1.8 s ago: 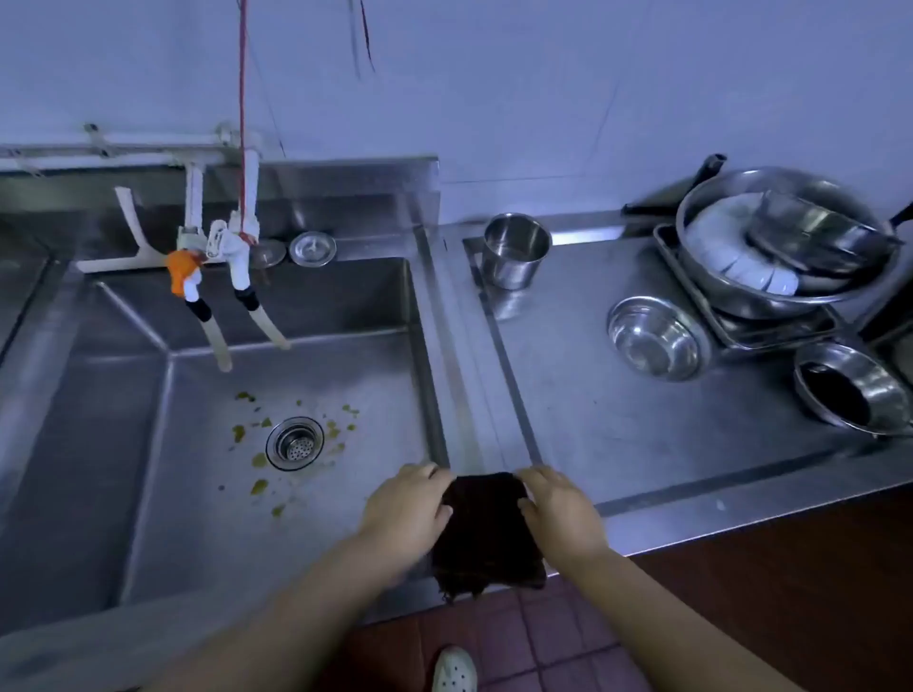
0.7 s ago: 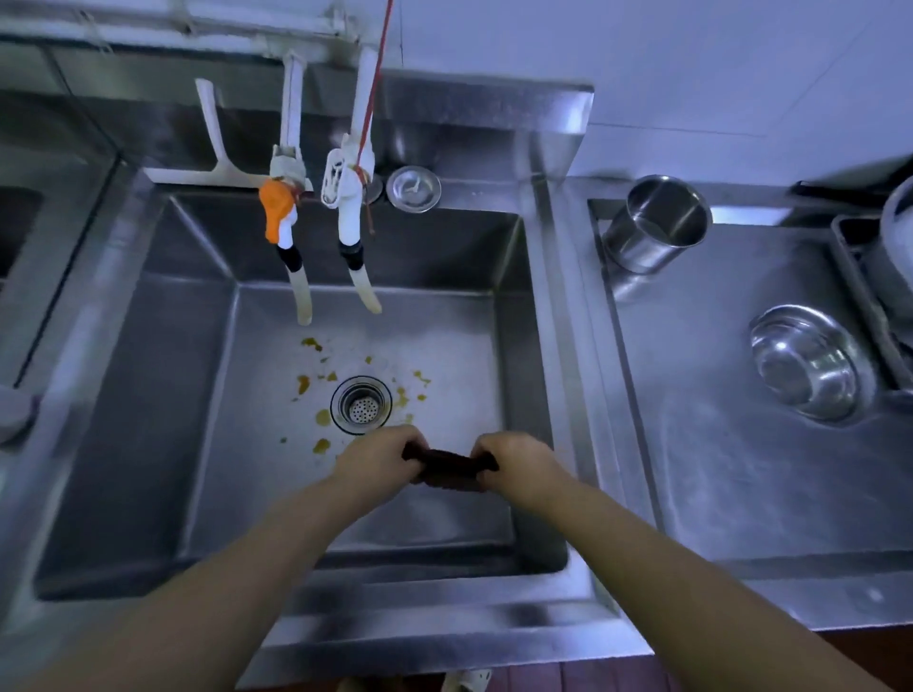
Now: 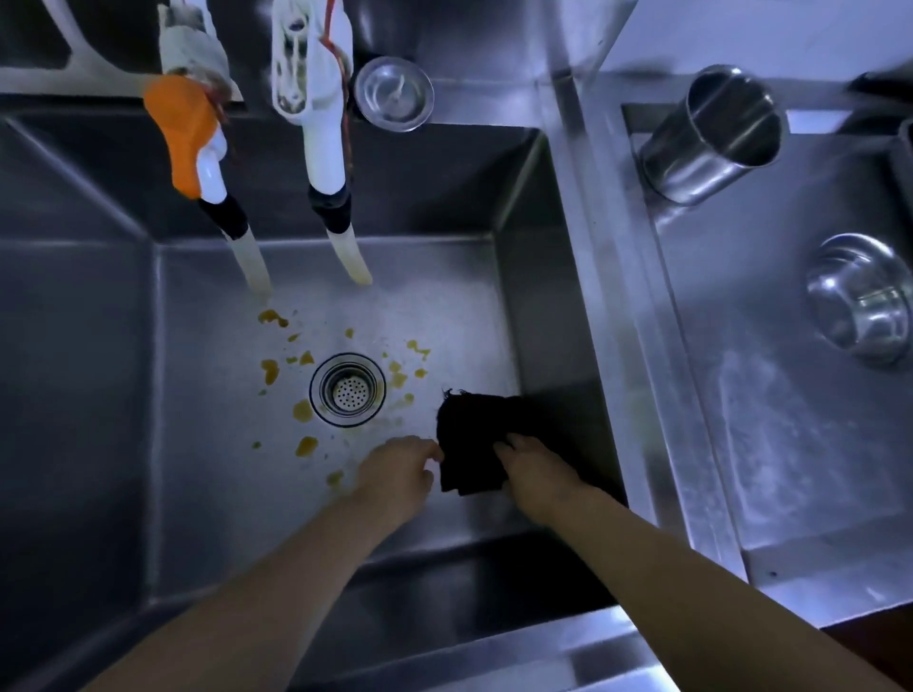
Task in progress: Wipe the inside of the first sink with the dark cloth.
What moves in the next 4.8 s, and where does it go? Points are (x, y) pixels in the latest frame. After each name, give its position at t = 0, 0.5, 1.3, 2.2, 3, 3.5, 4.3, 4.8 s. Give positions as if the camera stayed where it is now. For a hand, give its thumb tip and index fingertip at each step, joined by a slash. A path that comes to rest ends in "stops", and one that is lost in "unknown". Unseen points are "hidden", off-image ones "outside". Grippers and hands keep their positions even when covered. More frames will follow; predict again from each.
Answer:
dark brown cloth: (481, 441) (476, 383) (460, 273) (427, 360) (409, 355) (396, 290) (351, 291) (412, 267)
left hand: (420, 461)/(439, 452) (380, 440)/(392, 412) (375, 435)/(376, 392) (264, 487)/(228, 410) stops
right hand: (513, 471)/(495, 436) (455, 385)/(473, 345) (436, 280)/(451, 242) (401, 375)/(404, 328) (384, 370)/(388, 330) (371, 302)/(380, 264) (324, 307)/(327, 267) (381, 267)/(415, 242)

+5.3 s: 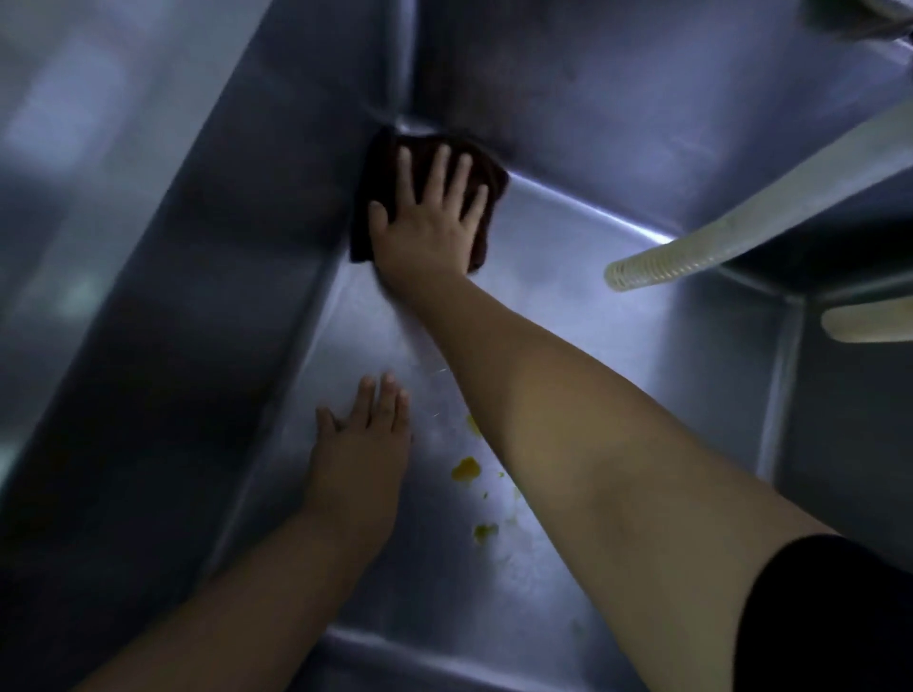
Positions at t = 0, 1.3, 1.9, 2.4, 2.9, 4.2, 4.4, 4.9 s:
dark brown cloth: (425, 201) (612, 359) (372, 520) (447, 389) (426, 559) (576, 646) (645, 641) (466, 441)
left hand: (385, 467)/(397, 379) (299, 673)/(285, 614) (311, 612)/(307, 568) (297, 630)/(283, 594) (218, 650)/(224, 604) (326, 622)/(295, 656) (355, 580)/(338, 590) (392, 563)/(365, 544)
right hand: (381, 205)/(414, 155) (565, 355)/(605, 311) (334, 575)/(308, 502) (417, 416)/(418, 349) (409, 609)/(378, 537) outside/(524, 623) outside/(594, 609) (435, 477)/(428, 398)

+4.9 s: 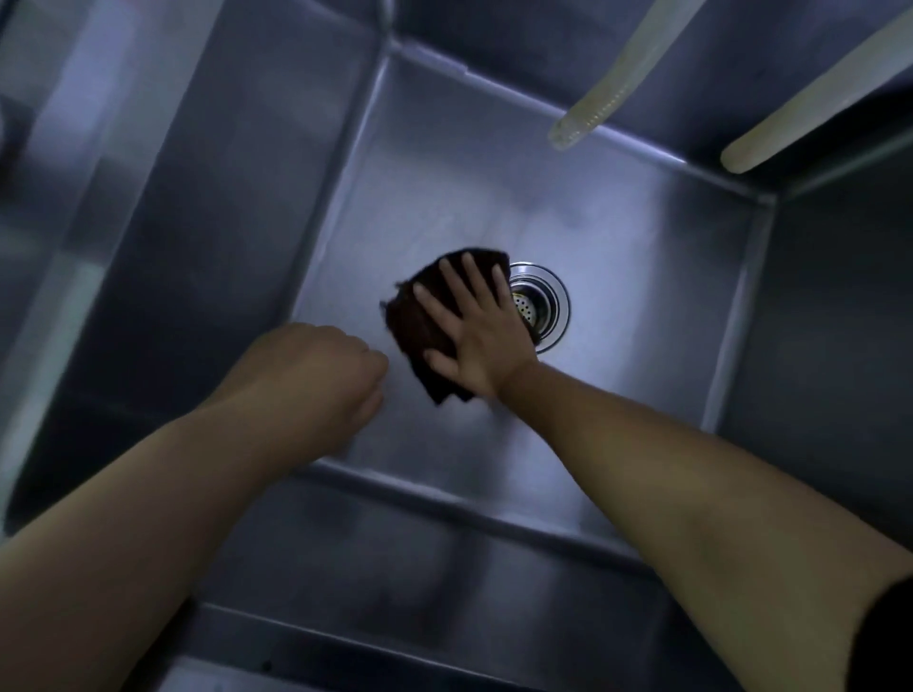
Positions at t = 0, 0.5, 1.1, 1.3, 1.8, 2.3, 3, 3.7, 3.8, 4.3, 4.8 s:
dark brown cloth: (456, 322) (604, 324) (475, 290) (529, 264) (577, 400) (452, 455) (682, 321) (594, 490) (597, 488) (641, 408) (546, 240)
left hand: (387, 377)/(368, 372) (398, 383)/(375, 379) (395, 381)/(378, 374) (390, 383)/(366, 375) (393, 386)/(368, 376) (391, 400)/(388, 376) (418, 432)/(470, 356) (421, 419)/(470, 361) (420, 429)/(469, 362) (426, 409)/(472, 355) (421, 397)/(472, 348)
right hand: (430, 352)/(423, 286) (566, 332)/(591, 286) (455, 302)/(464, 247) (505, 263)/(522, 213) (537, 410)/(568, 358) (444, 488)/(421, 435) (644, 325)/(676, 273) (588, 451)/(643, 500) (587, 441)/(639, 494) (621, 380)/(689, 390) (516, 238)/(548, 192)

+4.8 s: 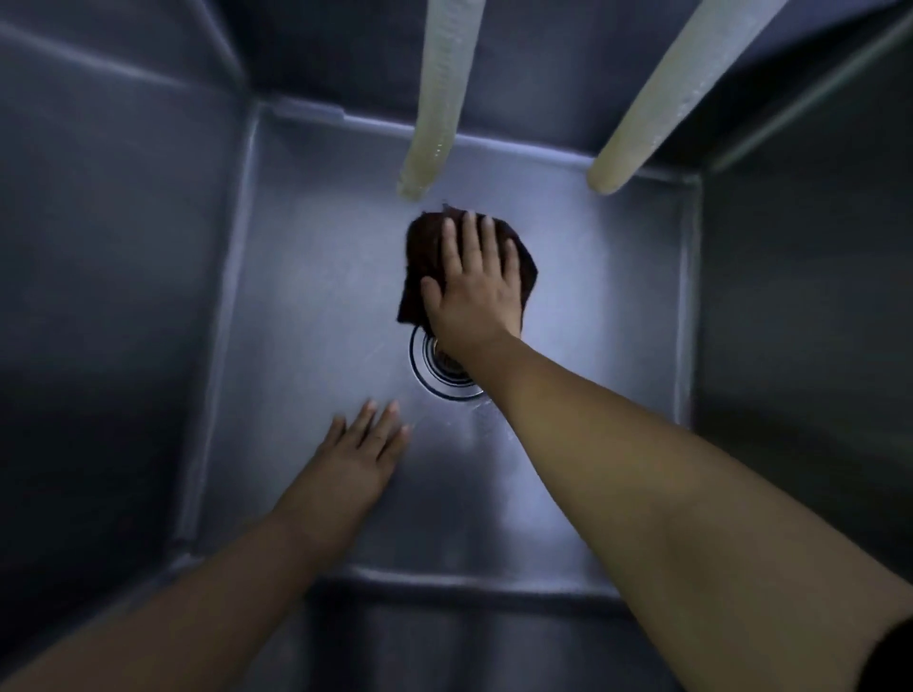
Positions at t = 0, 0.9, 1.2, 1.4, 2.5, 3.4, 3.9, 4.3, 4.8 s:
dark brown cloth: (465, 273) (481, 363) (478, 367) (486, 362) (490, 366) (500, 386) (588, 362) (473, 237) (438, 230)
left hand: (360, 474)/(406, 407) (355, 496)/(404, 412) (356, 483)/(405, 409) (356, 487)/(406, 410) (361, 475)/(406, 409) (355, 498)/(405, 410) (357, 488)/(405, 407) (361, 460)/(408, 404) (357, 471)/(407, 407)
right hand: (432, 278)/(455, 222) (436, 363)/(457, 374) (422, 372)/(440, 364) (437, 373)/(454, 379) (443, 371)/(455, 386) (443, 389)/(464, 381) (532, 370)/(563, 316) (416, 248)/(445, 192) (386, 255)/(395, 194)

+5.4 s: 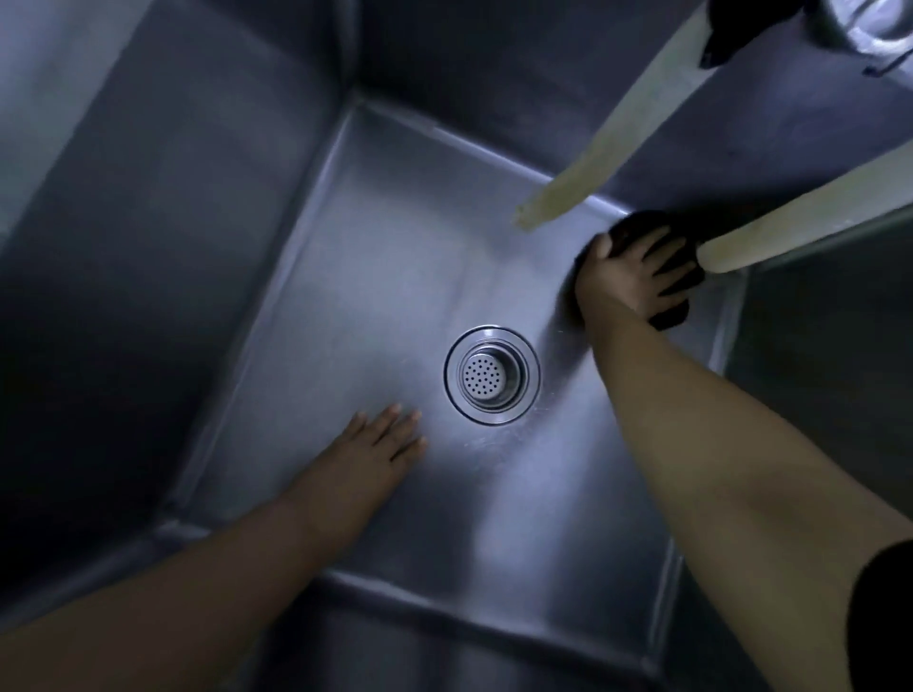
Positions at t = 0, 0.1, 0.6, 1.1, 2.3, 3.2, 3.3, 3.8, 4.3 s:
dark brown cloth: (638, 270) (581, 248) (354, 227) (474, 265) (317, 355) (500, 477) (447, 434) (485, 528) (594, 361)
left hand: (380, 472)/(433, 421) (379, 472)/(429, 420) (375, 480)/(427, 421) (342, 499)/(363, 465) (97, 484)/(104, 469) (324, 516)/(297, 492) (360, 497)/(341, 461) (355, 479)/(346, 453) (357, 485)/(348, 460)
right hand: (605, 241)/(666, 238) (534, 224)/(594, 206) (290, 251)/(317, 187) (411, 291)/(438, 225) (262, 408)/(252, 333) (450, 527)/(445, 446) (393, 480)/(394, 400) (452, 575)/(431, 504) (549, 386)/(556, 323)

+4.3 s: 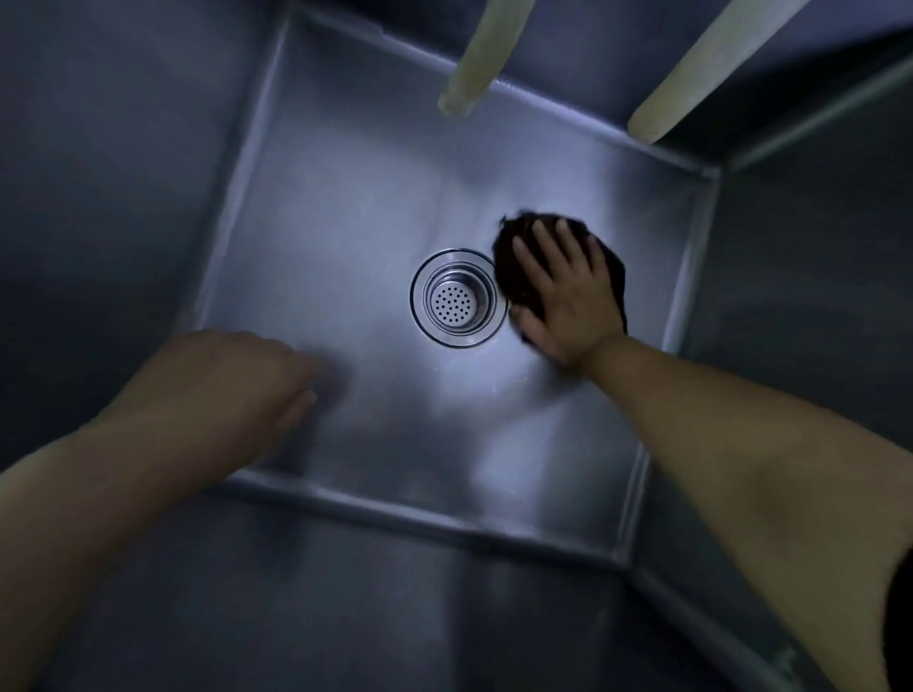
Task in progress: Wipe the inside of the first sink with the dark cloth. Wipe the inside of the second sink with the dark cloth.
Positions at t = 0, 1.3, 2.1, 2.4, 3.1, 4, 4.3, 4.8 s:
dark brown cloth: (559, 277) (634, 213) (508, 453) (339, 434) (568, 392) hidden hidden hidden
left hand: (317, 398)/(309, 378) (316, 379)/(300, 368) (317, 343)/(318, 323) (314, 341)/(316, 323) (307, 393)/(278, 375) unknown
right hand: (516, 305)/(520, 240) (587, 223)/(616, 172) (456, 495)/(473, 420) (308, 481)/(278, 433) (553, 431)/(547, 379) unknown

